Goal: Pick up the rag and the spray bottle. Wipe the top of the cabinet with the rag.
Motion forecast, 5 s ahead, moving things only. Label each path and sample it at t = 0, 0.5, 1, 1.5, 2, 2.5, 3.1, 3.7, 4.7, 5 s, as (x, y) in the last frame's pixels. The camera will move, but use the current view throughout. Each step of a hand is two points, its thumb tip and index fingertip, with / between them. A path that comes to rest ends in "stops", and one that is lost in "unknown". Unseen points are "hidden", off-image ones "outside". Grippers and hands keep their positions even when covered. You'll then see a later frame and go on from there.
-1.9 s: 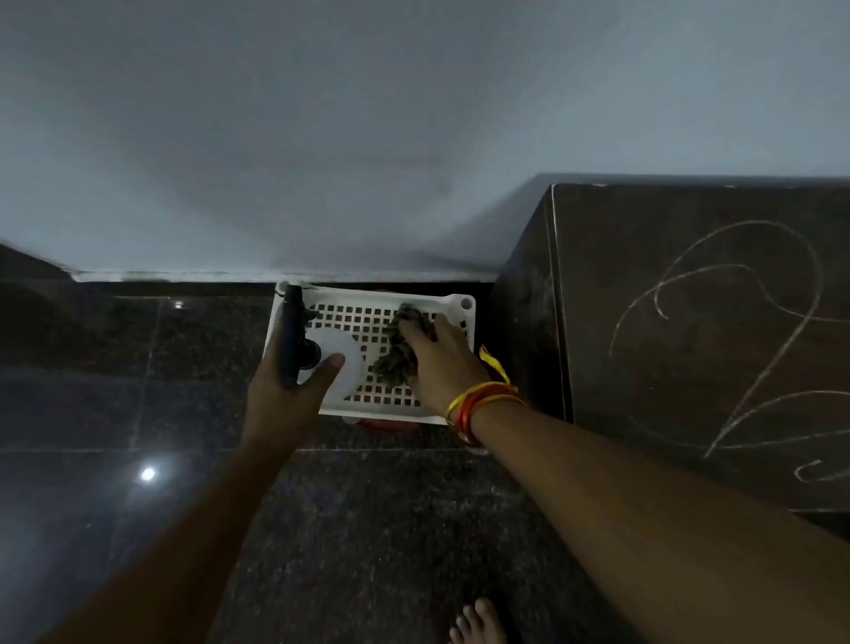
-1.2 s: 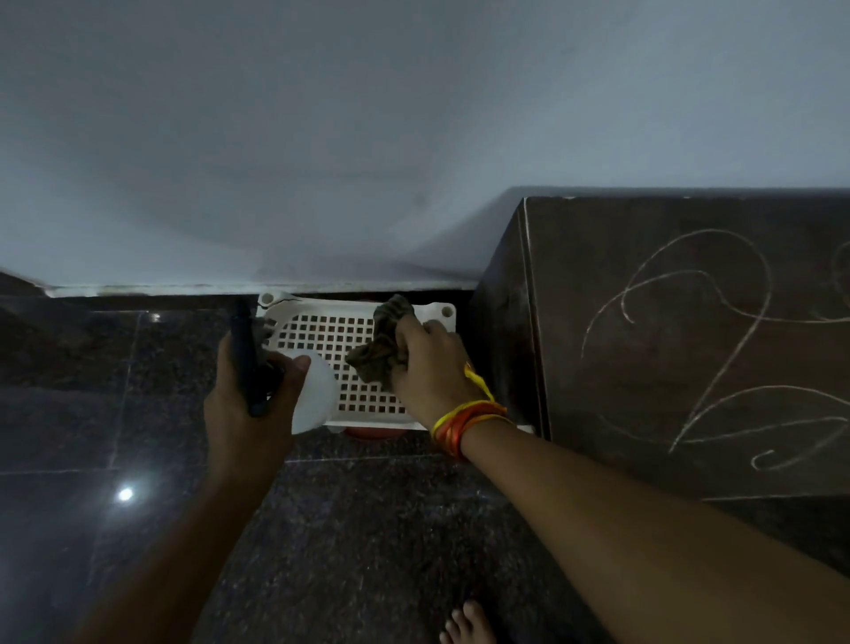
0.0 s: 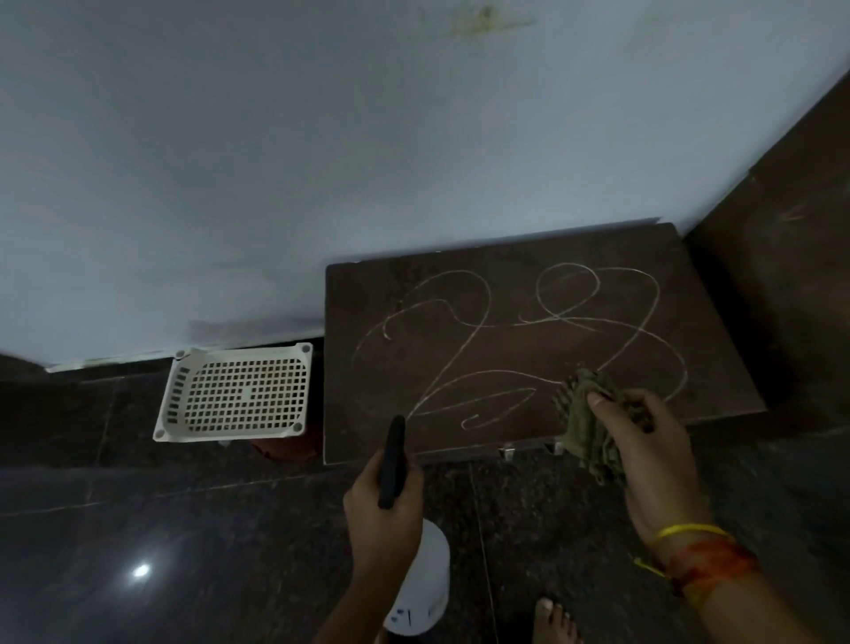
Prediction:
white spray bottle with black nozzle: (418, 560) (518, 569) (562, 503) (630, 505) (647, 549) (519, 580) (404, 527) (351, 466) (299, 424) (293, 434)
olive green checked rag: (594, 425) (656, 378) (653, 339) (732, 309) (747, 335) (646, 360) (504, 370) (450, 359) (359, 375) (350, 314)
left hand: (410, 465)/(418, 481) (508, 464)/(517, 485) (549, 403)/(555, 425) (628, 397)/(631, 427) (666, 455)/(657, 477) (518, 479)/(523, 502) (387, 427)/(385, 450) (343, 363)/(343, 384) (301, 329)/(305, 348) (295, 338)/(297, 357)
right hand: (591, 396)/(595, 398) (655, 373)/(660, 348) (643, 354)/(644, 327) (722, 326)/(724, 298) (738, 353)/(742, 323) (643, 373)/(645, 345) (499, 385)/(503, 356) (439, 372)/(453, 330) (353, 421)/(362, 391) (348, 348)/(351, 315)

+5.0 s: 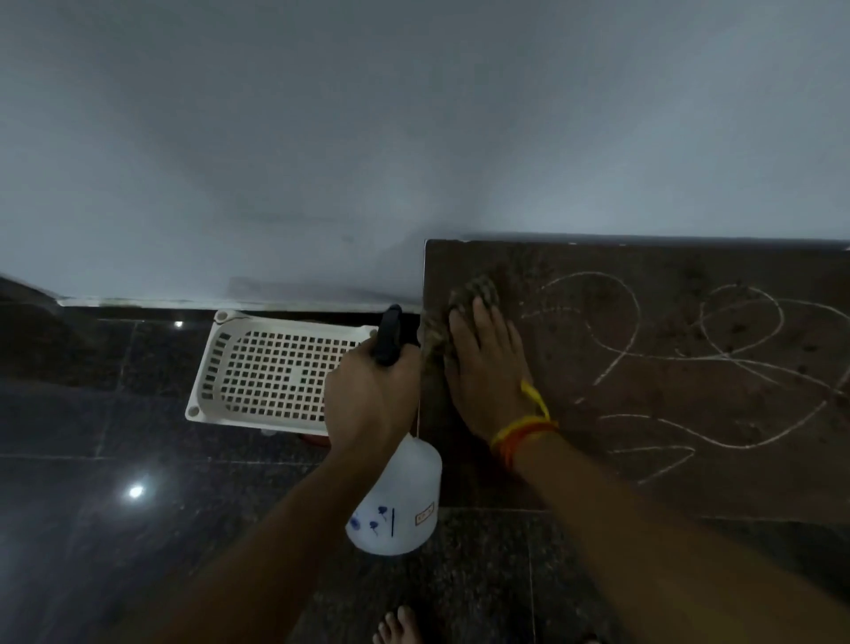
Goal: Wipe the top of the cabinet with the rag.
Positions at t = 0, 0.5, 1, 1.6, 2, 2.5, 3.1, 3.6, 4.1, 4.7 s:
white spray bottle with black nozzle: (401, 482) (399, 501) (392, 516) (412, 463) (408, 438) (406, 439) (418, 446) (431, 443) (474, 482) (473, 556)
olive green checked rag: (458, 312) (450, 415) (456, 408) (461, 330) (452, 252) (454, 251) (521, 251) (512, 253) (533, 325) (532, 413)
left hand: (408, 345)/(410, 372) (404, 357)/(404, 389) (410, 369)/(409, 402) (418, 328)/(420, 360) (415, 310)/(421, 337) (418, 309)/(422, 339) (427, 314)/(432, 341) (438, 313)/(441, 343) (479, 346)/(485, 372) (474, 406)/(475, 441)
right hand: (452, 356)/(458, 313) (437, 494)/(444, 441) (443, 475)/(449, 426) (446, 395)/(455, 345) (445, 284)/(453, 242) (446, 287)/(454, 244) (513, 277)/(529, 239) (515, 277)/(520, 239) (531, 367)/(537, 323) (519, 473)/(533, 417)

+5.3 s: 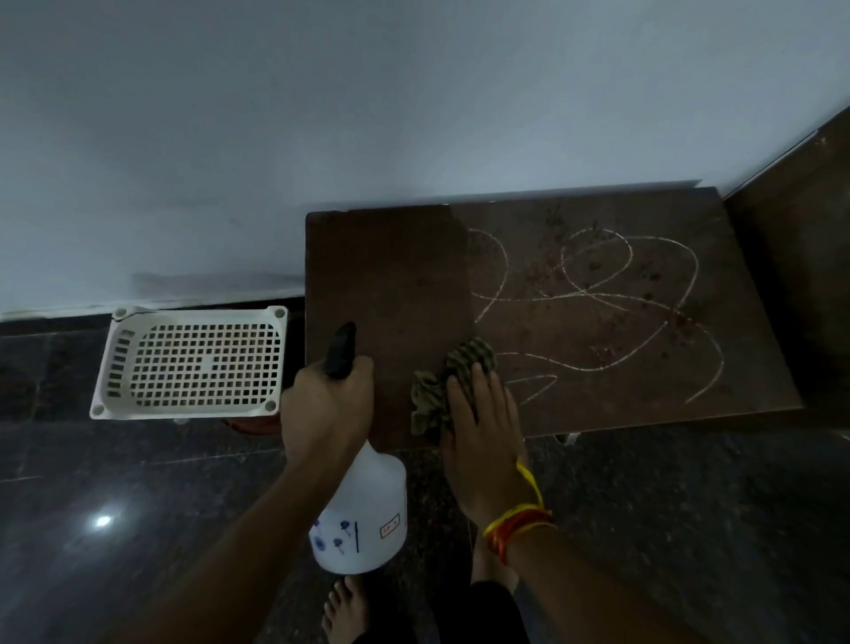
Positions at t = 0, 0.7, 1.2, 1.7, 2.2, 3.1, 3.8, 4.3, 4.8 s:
white spray bottle with black nozzle: (364, 495) (389, 477) (403, 433) (414, 412) (418, 383) (419, 379) (447, 392) (472, 433) (486, 480)
olive green checked rag: (452, 381) (463, 370) (461, 329) (462, 269) (455, 227) (487, 213) (497, 270) (510, 307) (519, 343)
left hand: (363, 358)/(366, 384) (386, 344)/(388, 370) (403, 305)/(407, 333) (411, 291)/(412, 312) (409, 270)/(413, 289) (410, 266)/(411, 284) (435, 273)/(437, 292) (464, 308)/(468, 325) (485, 341)/(489, 367)
right hand: (450, 434)/(456, 383) (458, 431)/(464, 376) (459, 377)/(466, 330) (455, 308)/(460, 264) (449, 255)/(456, 217) (484, 238)/(492, 200) (498, 311)/(501, 269) (508, 348)/(513, 303) (512, 385)/(521, 337)

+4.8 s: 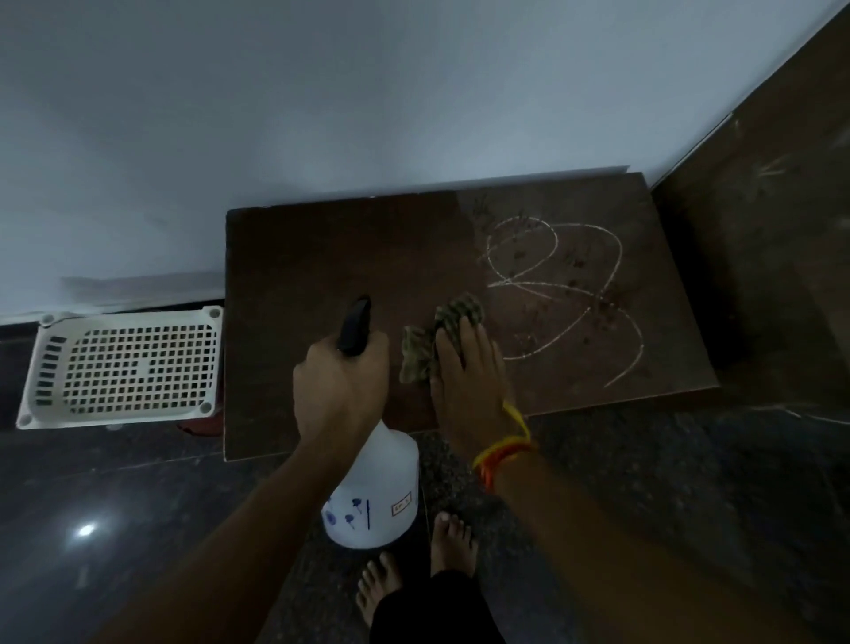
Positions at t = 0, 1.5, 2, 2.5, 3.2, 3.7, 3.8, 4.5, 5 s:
white spray bottle with black nozzle: (376, 473) (445, 403) (443, 364) (446, 349) (454, 356) (479, 384) (481, 395) (509, 432) (531, 435)
olive green checked rag: (441, 335) (484, 274) (478, 263) (472, 243) (503, 196) (516, 238) (516, 227) (536, 284) (594, 348)
left hand: (380, 335)/(382, 361) (434, 286)/(438, 307) (432, 254)/(437, 272) (434, 243)/(439, 257) (444, 250)/(448, 262) (470, 270)/(472, 287) (474, 279)/(477, 297) (502, 309)/(508, 329) (522, 306)/(529, 326)
right hand: (434, 377)/(443, 329) (479, 308)/(485, 266) (478, 300)/(480, 260) (469, 281)/(473, 241) (501, 217)/(506, 180) (513, 266)/(518, 227) (513, 255)/(520, 216) (529, 317)/(538, 276) (590, 391)/(597, 344)

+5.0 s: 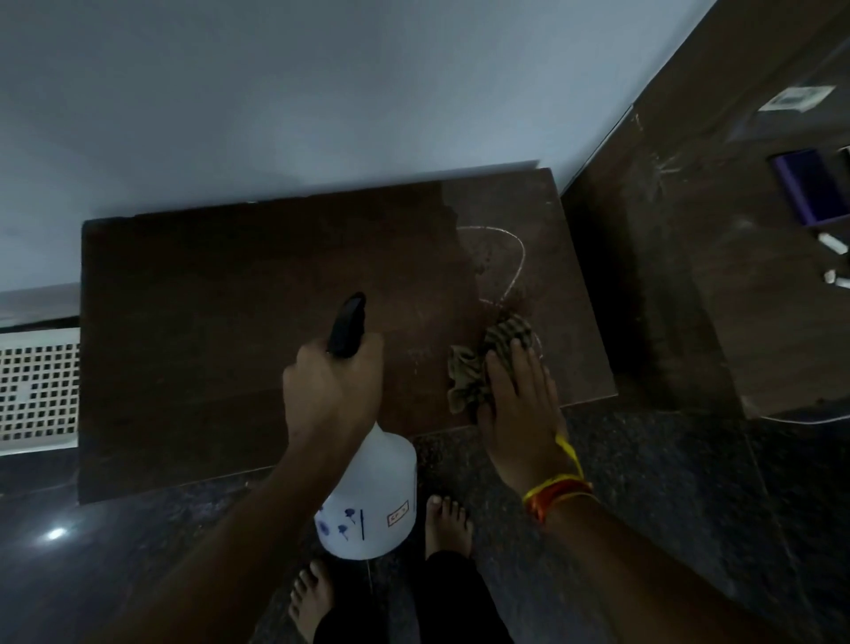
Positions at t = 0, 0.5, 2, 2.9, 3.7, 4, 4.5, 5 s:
white spray bottle with black nozzle: (371, 479) (409, 475) (442, 395) (430, 359) (445, 429) (445, 464) (408, 583) outside
olive green checked rag: (491, 360) (499, 365) (478, 222) (475, 189) (540, 239) (554, 294) (512, 364) (488, 377)
left hand: (373, 333)/(376, 357) (411, 333)/(412, 357) (436, 273)/(439, 295) (423, 246)/(428, 266) (446, 302)/(449, 324) (448, 326)/(447, 355) (411, 423)/(406, 462) (289, 472)/(287, 518)
right hand: (486, 406)/(494, 356) (500, 407)/(505, 360) (473, 255)/(479, 216) (475, 219)/(479, 181) (531, 263)/(542, 232) (543, 330)/(557, 290) (494, 404)/(512, 360) (475, 414)/(493, 371)

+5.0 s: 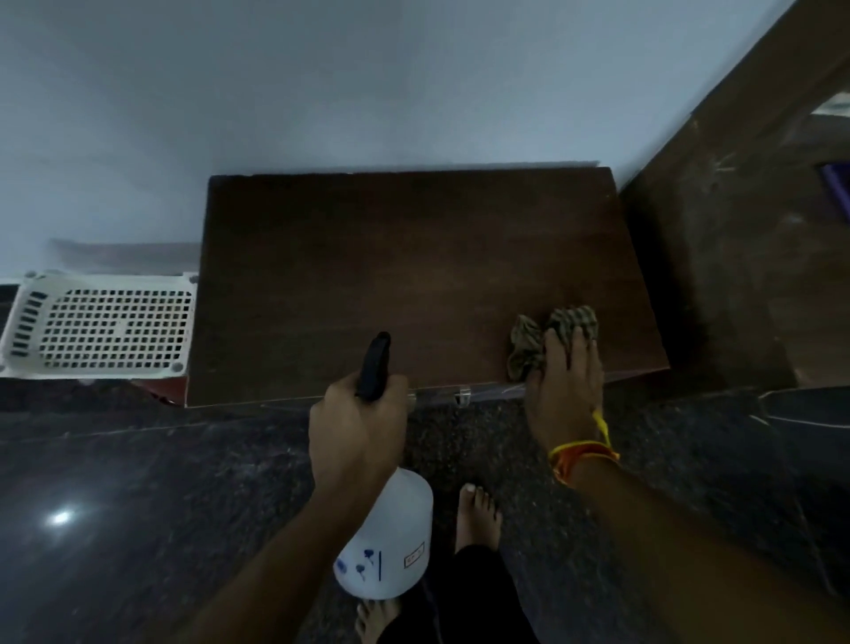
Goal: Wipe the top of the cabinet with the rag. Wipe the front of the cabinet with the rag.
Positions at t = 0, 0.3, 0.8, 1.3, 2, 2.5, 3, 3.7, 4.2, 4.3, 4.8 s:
white spray bottle with black nozzle: (390, 519) (341, 533) (258, 549) (283, 533) (365, 556) (438, 571) (409, 528) (353, 519) (330, 538) (321, 541) (333, 570)
olive green checked rag: (550, 339) (433, 335) (295, 335) (361, 325) (494, 311) (526, 323) (478, 346) (402, 410) (398, 417) (397, 421) (402, 434)
left hand: (392, 374)/(389, 412) (342, 385)/(342, 421) (248, 397)/(252, 433) (274, 388)/(275, 422) (357, 415)/(351, 455) (411, 463)/(413, 508) (391, 452)/(395, 481) (340, 463)/(342, 484) (310, 484)/(313, 506) (297, 489)/(300, 511) (328, 516)/(326, 530)
right hand: (535, 372)/(554, 334) (420, 366)/(430, 326) (289, 380)/(290, 332) (365, 360)/(364, 316) (489, 345)/(497, 306) (518, 351)/(528, 315) (474, 362)/(484, 331) (402, 429)/(400, 410) (393, 429)/(394, 413) (390, 432)/(392, 417) (397, 446)/(401, 429)

